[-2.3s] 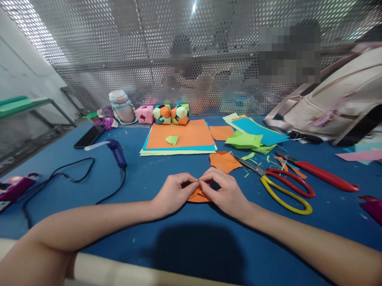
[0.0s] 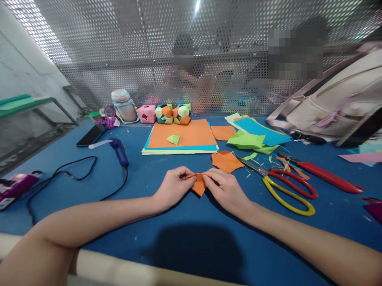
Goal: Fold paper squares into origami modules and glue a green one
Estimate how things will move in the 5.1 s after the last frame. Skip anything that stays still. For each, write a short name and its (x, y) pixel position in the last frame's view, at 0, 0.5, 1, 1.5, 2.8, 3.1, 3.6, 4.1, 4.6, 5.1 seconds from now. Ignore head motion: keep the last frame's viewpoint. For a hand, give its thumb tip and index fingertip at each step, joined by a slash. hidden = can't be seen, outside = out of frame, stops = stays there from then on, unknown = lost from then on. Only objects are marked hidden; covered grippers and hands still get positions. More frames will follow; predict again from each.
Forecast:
left hand: (197, 178)/(196, 181) (199, 179)/(196, 180) (199, 180)/(199, 178) (197, 176)/(202, 180) (198, 181)/(201, 175) (198, 178)/(196, 177) (198, 178)/(196, 173) (199, 189)/(198, 174) (201, 190)/(201, 176) (203, 182)/(201, 177)
right hand: (205, 176)/(199, 182) (204, 177)/(198, 182) (204, 180)/(207, 188) (205, 177)/(202, 181) (205, 176)/(211, 186) (205, 176)/(204, 183) (199, 179)/(205, 186) (199, 180)/(194, 184) (200, 180)/(199, 187) (200, 177)/(200, 186)

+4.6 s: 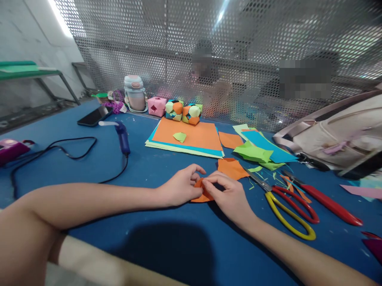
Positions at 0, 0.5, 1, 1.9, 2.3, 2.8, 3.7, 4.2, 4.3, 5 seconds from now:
small folded orange origami module: (202, 192) (203, 191) (201, 183) (202, 186) (202, 188) (192, 157) stops
orange paper square: (232, 169) (232, 169) (232, 169) (232, 169) (232, 169) (229, 167) (210, 187) (202, 197) (202, 199) (199, 206)
left hand: (203, 193)/(205, 178) (207, 185)/(205, 179) (204, 181)/(203, 172) (204, 178)/(205, 176) (204, 180)/(205, 179) (194, 152)/(192, 149) (210, 184)/(206, 170) (202, 190)/(201, 187) (198, 190)/(199, 189) (189, 190)/(194, 192)
right hand: (205, 182)/(203, 189) (206, 179)/(204, 188) (207, 178)/(206, 185) (208, 181)/(206, 186) (207, 182)/(206, 188) (236, 160)/(231, 153) (222, 172)/(217, 175) (218, 193)/(208, 180) (218, 193)/(207, 180) (213, 204)/(200, 206)

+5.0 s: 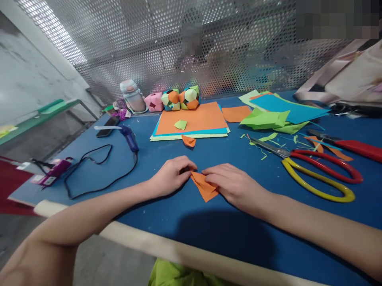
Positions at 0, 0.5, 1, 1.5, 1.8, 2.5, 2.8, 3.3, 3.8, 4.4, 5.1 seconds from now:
orange paper square: (205, 185) (205, 186) (204, 186) (204, 185) (204, 185) (204, 185) (204, 185) (205, 186) (207, 186) (212, 186) (214, 186)
left hand: (191, 172)/(197, 173) (188, 171)/(196, 169) (188, 171)/(195, 169) (188, 171)/(196, 170) (189, 171)/(195, 171) (189, 171)/(195, 170) (189, 171)/(195, 171) (192, 181)/(200, 179) (206, 220)/(207, 185) (210, 225)/(207, 199) (211, 221)/(209, 199)
right hand: (215, 180)/(204, 184) (215, 186)/(202, 186) (216, 188)/(203, 187) (214, 195)/(202, 188) (215, 195)/(202, 192) (216, 197)/(208, 198) (217, 197)/(209, 199) (218, 201)/(215, 204) (219, 202)/(211, 199) (245, 178)/(235, 186) (247, 181)/(239, 193)

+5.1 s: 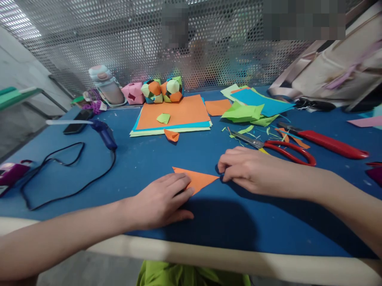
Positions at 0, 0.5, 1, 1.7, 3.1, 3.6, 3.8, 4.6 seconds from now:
orange paper square: (196, 180) (192, 181) (194, 181) (194, 179) (191, 167) stops
left hand: (193, 215)/(192, 193) (195, 220)/(192, 195) (192, 233)/(195, 191) (186, 180)/(189, 174) (182, 167)/(182, 172) (178, 165)/(175, 166) (178, 169)/(179, 169) (176, 170)/(175, 174)
right hand: (226, 173)/(219, 184) (205, 228)/(193, 179) (206, 213)/(209, 182) (204, 175)/(198, 172) (204, 169)/(197, 160) (197, 165)/(199, 175) (202, 162)/(199, 164) (206, 162)/(206, 163)

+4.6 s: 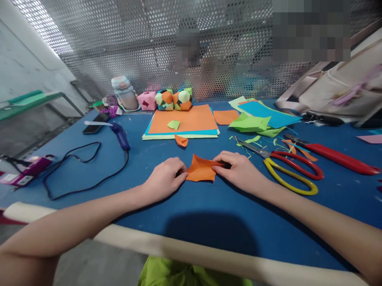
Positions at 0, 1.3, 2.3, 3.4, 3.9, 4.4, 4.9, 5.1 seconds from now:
left hand: (186, 173)/(184, 176) (184, 171)/(186, 176) (203, 199)/(208, 185) (203, 200)/(201, 191) (203, 202)/(201, 191) (204, 201)/(203, 189) (205, 205)/(208, 189) (205, 207)/(208, 189)
right hand: (214, 167)/(214, 168) (213, 169)/(207, 170) (213, 165)/(208, 167) (214, 173)/(208, 175) (214, 175)/(208, 176) stops

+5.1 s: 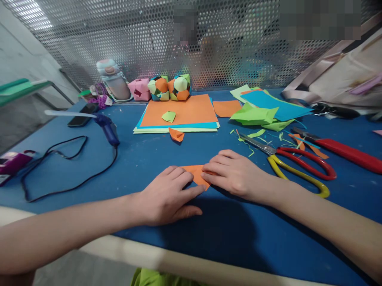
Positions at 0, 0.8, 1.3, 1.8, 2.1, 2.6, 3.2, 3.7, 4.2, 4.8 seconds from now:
left hand: (200, 212)/(203, 190) (204, 221)/(202, 191) (208, 232)/(203, 189) (204, 234)/(203, 191) (200, 237)/(201, 189) (200, 234)/(204, 187) (199, 230)/(200, 189) (204, 227)/(203, 188) (200, 229)/(205, 185) (190, 179)/(195, 165)
right hand: (210, 178)/(206, 178) (216, 169)/(208, 169) (224, 167)/(212, 163) (206, 192)/(196, 171) (208, 189)/(218, 168) (196, 199)/(190, 170) (193, 214)/(190, 170) (193, 206)/(191, 170) (201, 204)/(213, 167) (217, 170)/(212, 164)

